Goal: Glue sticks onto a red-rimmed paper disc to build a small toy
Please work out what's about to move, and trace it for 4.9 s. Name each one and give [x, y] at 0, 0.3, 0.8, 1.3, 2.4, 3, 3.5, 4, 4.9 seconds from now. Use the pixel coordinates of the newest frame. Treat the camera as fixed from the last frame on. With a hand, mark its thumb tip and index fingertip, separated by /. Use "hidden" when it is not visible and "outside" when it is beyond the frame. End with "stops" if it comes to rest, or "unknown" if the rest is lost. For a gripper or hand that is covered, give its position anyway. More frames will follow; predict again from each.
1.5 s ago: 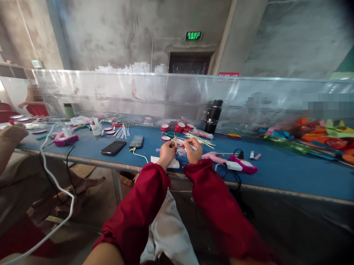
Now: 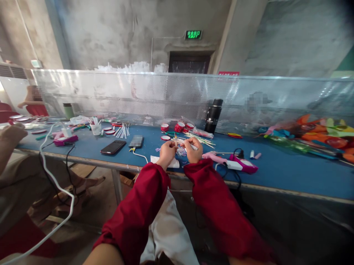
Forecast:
white marker pen: [192, 146] [192, 146] [191, 147] [191, 146] [189, 144] [189, 144] [189, 143] [189, 144] [186, 137]
left hand: [178, 143]/[177, 145] [178, 143]/[177, 145] [178, 143]/[177, 146] [178, 143]/[177, 146] [178, 142]/[177, 144] [177, 141]/[177, 142] [166, 135]/[173, 139] [164, 129]/[171, 132] [168, 159]/[171, 161]
right hand: [184, 140]/[185, 144] [184, 140]/[185, 143] [183, 140]/[185, 144] [183, 140]/[185, 144] [183, 140]/[182, 138] [179, 143]/[183, 141] [179, 143]/[183, 141] [179, 143]/[183, 142] [176, 135]/[180, 135]

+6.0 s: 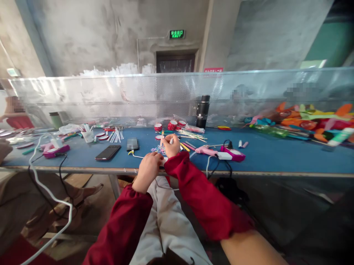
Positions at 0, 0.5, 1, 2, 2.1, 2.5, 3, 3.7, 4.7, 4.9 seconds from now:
left hand: [158, 162]/[164, 161] [152, 131]/[157, 129] [165, 136]/[168, 138] [163, 135]/[164, 136] unknown
right hand: [163, 134]/[165, 136] [165, 135]/[167, 136] [168, 134]/[169, 135] [170, 135]/[170, 136] stops

